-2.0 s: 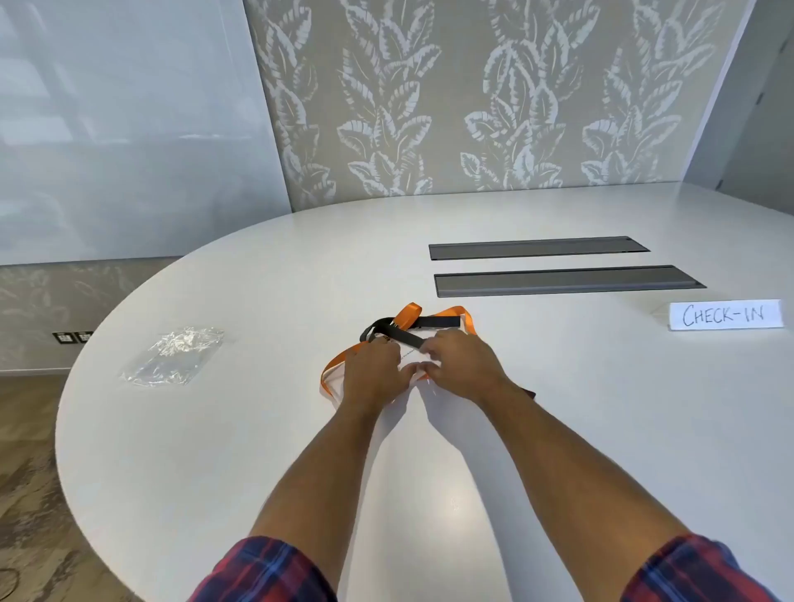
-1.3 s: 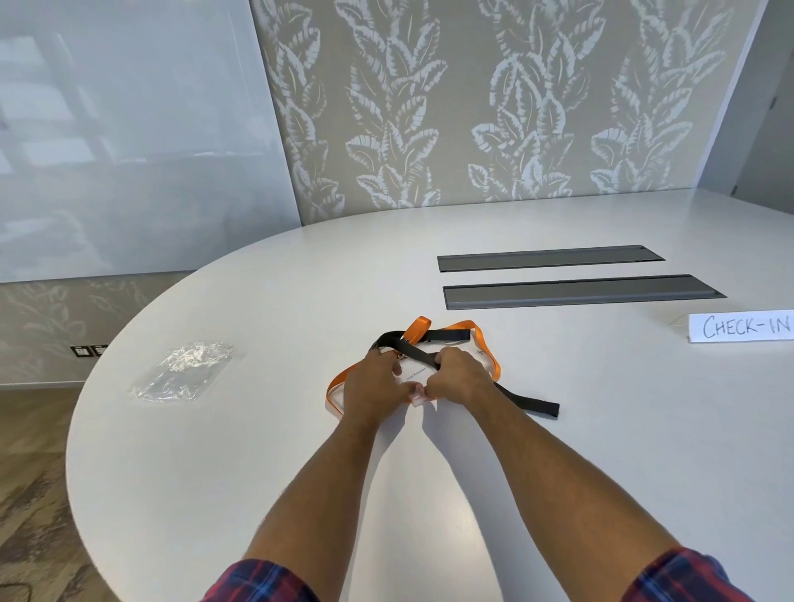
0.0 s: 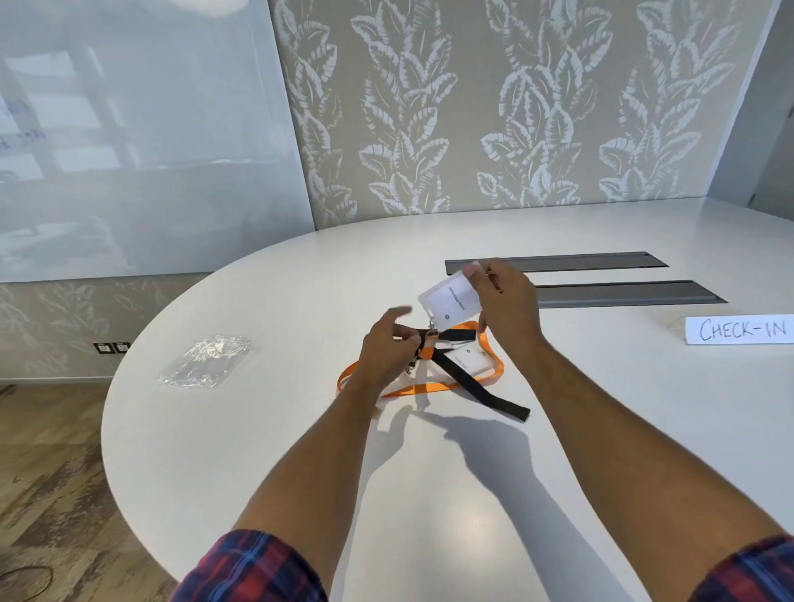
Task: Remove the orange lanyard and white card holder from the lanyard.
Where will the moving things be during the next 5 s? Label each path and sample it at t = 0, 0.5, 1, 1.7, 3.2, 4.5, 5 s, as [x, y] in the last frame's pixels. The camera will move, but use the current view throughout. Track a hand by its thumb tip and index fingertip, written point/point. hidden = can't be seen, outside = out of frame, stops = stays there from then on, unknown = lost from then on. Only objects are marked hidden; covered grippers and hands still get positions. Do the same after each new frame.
white card holder with orange lanyard: [452, 299] [473, 226] [525, 160] [470, 267] [443, 296] [442, 323] [454, 319]
left hand: [416, 340]/[413, 313] [439, 324]/[430, 314] [422, 324]/[385, 301] [463, 286]/[471, 330] [434, 297]/[436, 293] [433, 323]/[433, 323] [438, 312]/[445, 312]
right hand: [473, 264]/[470, 281] [504, 225]/[504, 226] [552, 181]/[549, 185] [493, 276]/[490, 277] [464, 285]/[454, 281] [478, 241]/[457, 238] [473, 297]/[470, 283]

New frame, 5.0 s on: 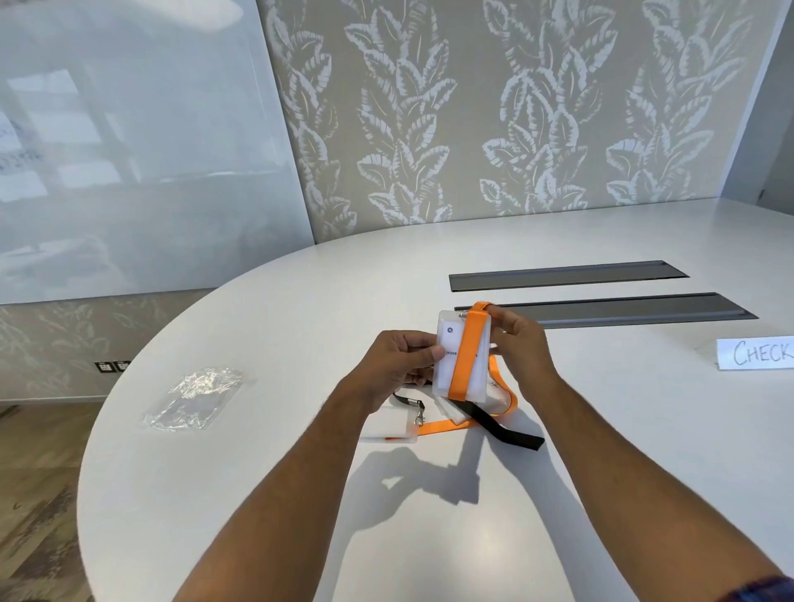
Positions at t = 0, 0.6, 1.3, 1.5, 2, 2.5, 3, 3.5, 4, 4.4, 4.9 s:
white card holder with orange lanyard: [462, 355] [434, 318] [423, 332] [420, 341] [437, 371] [444, 372] [437, 339] [450, 344] [443, 338] [411, 350] [436, 395]
left hand: [443, 352]/[451, 349] [415, 319]/[418, 317] [404, 330]/[400, 334] [403, 340]/[401, 342] [424, 362]/[416, 365] [428, 363]/[421, 365] [421, 343]/[421, 344] [428, 345]/[433, 345] [423, 340]/[421, 341] [393, 350]/[391, 353] [424, 378]/[420, 381]
right hand: [482, 328]/[477, 312] [437, 375]/[434, 388] [434, 378]/[429, 401] [437, 360]/[428, 379] [460, 341]/[437, 327] [474, 348]/[454, 330] [455, 357]/[438, 365] [464, 360]/[451, 361] [455, 368]/[445, 381] [427, 368]/[422, 381] [425, 361]/[423, 358]

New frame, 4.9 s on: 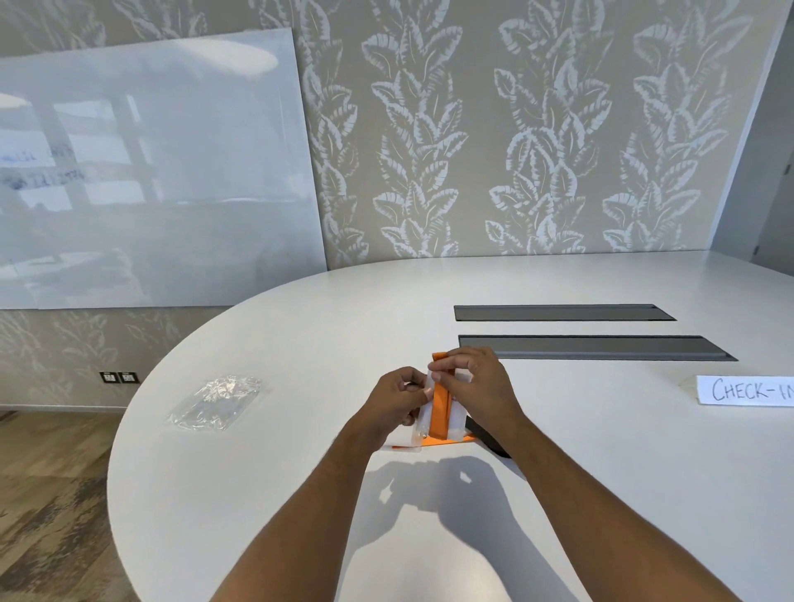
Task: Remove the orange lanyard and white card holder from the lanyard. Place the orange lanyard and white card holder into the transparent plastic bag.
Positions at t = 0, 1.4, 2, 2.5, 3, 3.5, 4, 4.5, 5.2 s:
white card holder with orange lanyard: [442, 405] [416, 433] [416, 428] [411, 459] [436, 461] [430, 463] stops
transparent plastic bag: [216, 403] [215, 396] [224, 381] [363, 390] [404, 412] [406, 415] [411, 419] [433, 413] [402, 408]
left hand: [431, 389]/[428, 391] [221, 421]/[220, 419] [239, 384]/[251, 373] [347, 374]/[354, 387] [379, 420]/[388, 401] [380, 419]/[390, 401] [398, 408]/[401, 404] [435, 424]/[425, 421] [381, 405]/[399, 389]
right hand: [434, 374]/[432, 369] [417, 400]/[417, 399] [420, 395]/[422, 393] [410, 430]/[402, 423] [434, 432]/[430, 427] [426, 431]/[426, 429] [428, 430]/[429, 430] [434, 431]/[431, 430] [440, 422]/[433, 417]

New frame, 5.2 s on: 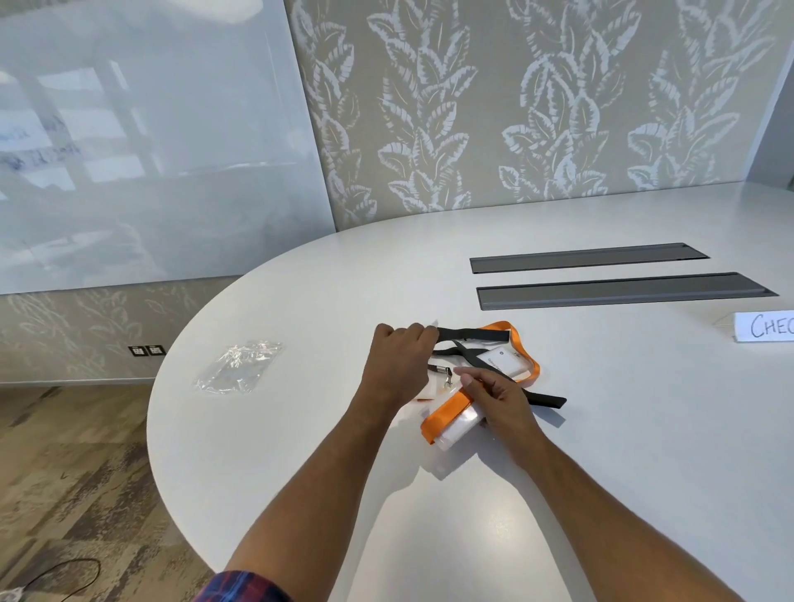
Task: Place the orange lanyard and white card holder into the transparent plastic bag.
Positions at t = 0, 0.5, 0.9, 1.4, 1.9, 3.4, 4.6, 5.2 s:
white card holder with orange lanyard: [453, 416] [454, 388] [460, 376] [454, 379] [464, 374] [434, 369] [473, 375] [483, 387]
transparent plastic bag: [428, 360] [423, 365] [418, 367] [390, 355] [405, 346] [428, 366] [470, 375] [483, 387]
left hand: [404, 360]/[421, 343] [411, 362]/[419, 354] [409, 371]/[413, 377] [415, 359]/[414, 368] [439, 362]/[437, 370] [475, 365]/[473, 371] [499, 377]/[488, 356] [471, 384]/[486, 367]
right hand: [465, 373]/[458, 369] [480, 372]/[484, 356] [482, 373]/[491, 358] [474, 378]/[485, 361] [483, 372]/[497, 354] [480, 376]/[475, 360] [487, 375]/[491, 360] [492, 371]/[498, 355]

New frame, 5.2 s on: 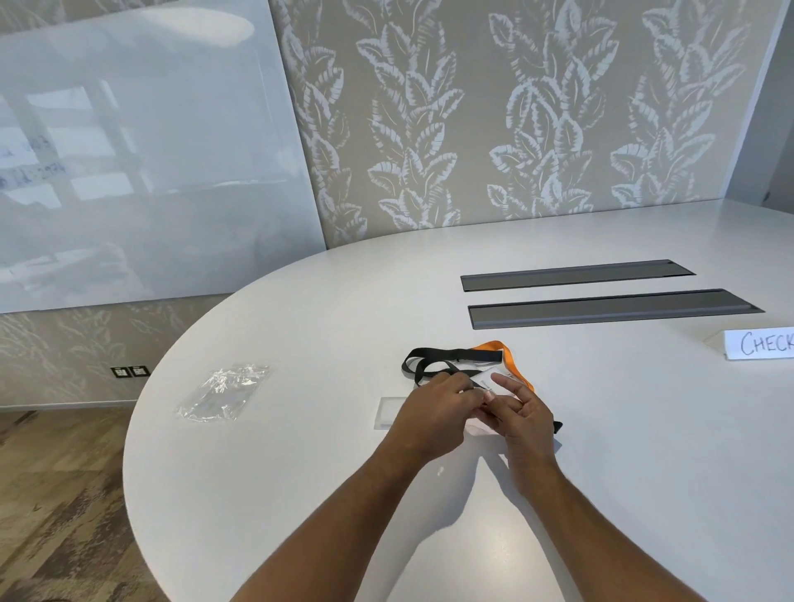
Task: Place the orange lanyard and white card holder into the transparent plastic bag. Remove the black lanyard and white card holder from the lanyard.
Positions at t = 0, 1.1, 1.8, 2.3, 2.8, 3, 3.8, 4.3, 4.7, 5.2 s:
white card holder with orange lanyard: [478, 412] [445, 315] stops
transparent plastic bag: [478, 412] [447, 316] stops
white card holder with black lanyard: [392, 413] [392, 413] [392, 413] [392, 413] [392, 413] [392, 413] [412, 416] [412, 410] [410, 392] [431, 360]
left hand: [465, 409]/[480, 391] [433, 327]/[431, 318] [425, 333]/[431, 331] [428, 336]/[428, 328] [429, 350]/[425, 347] [422, 365]/[416, 360] [424, 435]/[408, 401] [419, 407]/[417, 414] [403, 369]/[398, 389] [427, 350]/[425, 353]
right hand: [487, 395]/[492, 378] [456, 324]/[454, 307] [450, 327]/[450, 321] [460, 331]/[449, 327] [455, 348]/[446, 348] [458, 369]/[447, 368] [433, 426]/[433, 398] [451, 406]/[447, 407] [444, 407]/[443, 386] [449, 370]/[456, 350]

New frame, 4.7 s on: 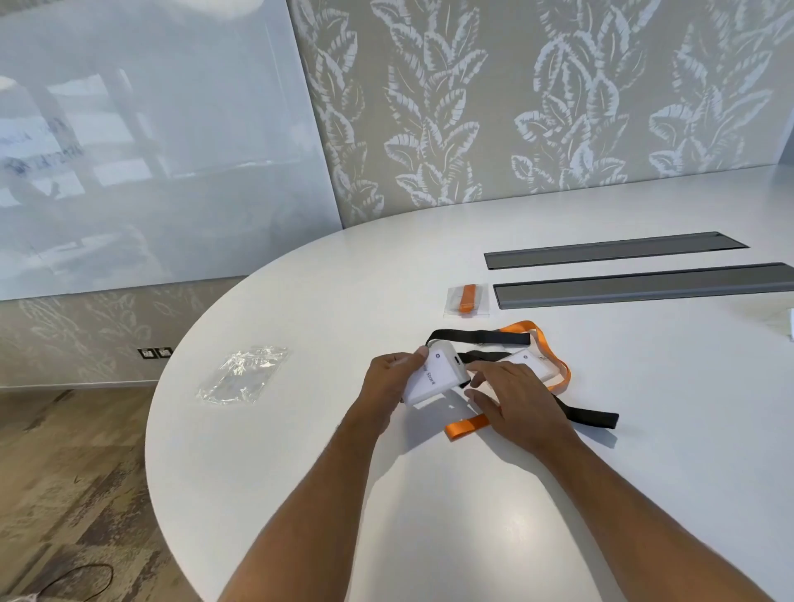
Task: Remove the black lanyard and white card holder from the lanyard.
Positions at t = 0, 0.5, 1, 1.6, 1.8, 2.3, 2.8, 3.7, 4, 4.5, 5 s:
white card holder with black lanyard: [435, 375] [459, 341] [490, 280] [482, 260] [476, 263] [474, 309] [491, 388] [489, 337] [478, 333] [489, 327] [495, 341]
left hand: [428, 350]/[423, 372] [455, 330]/[452, 334] [487, 274]/[475, 262] [480, 251]/[464, 254] [473, 258]/[455, 268] [468, 308]/[455, 310] [487, 381]/[478, 376] [477, 338]/[477, 333] [465, 336]/[462, 331] [474, 326]/[469, 323] [482, 329]/[480, 328]
right hand: [472, 391]/[470, 369] [480, 352]/[487, 330] [484, 296]/[481, 266] [484, 326]/[471, 333] [486, 333]/[477, 346] [482, 339]/[473, 353] [520, 304]/[500, 311] [506, 369]/[498, 374] [496, 379]/[494, 386] [494, 378]/[493, 383] [506, 371]/[501, 375]

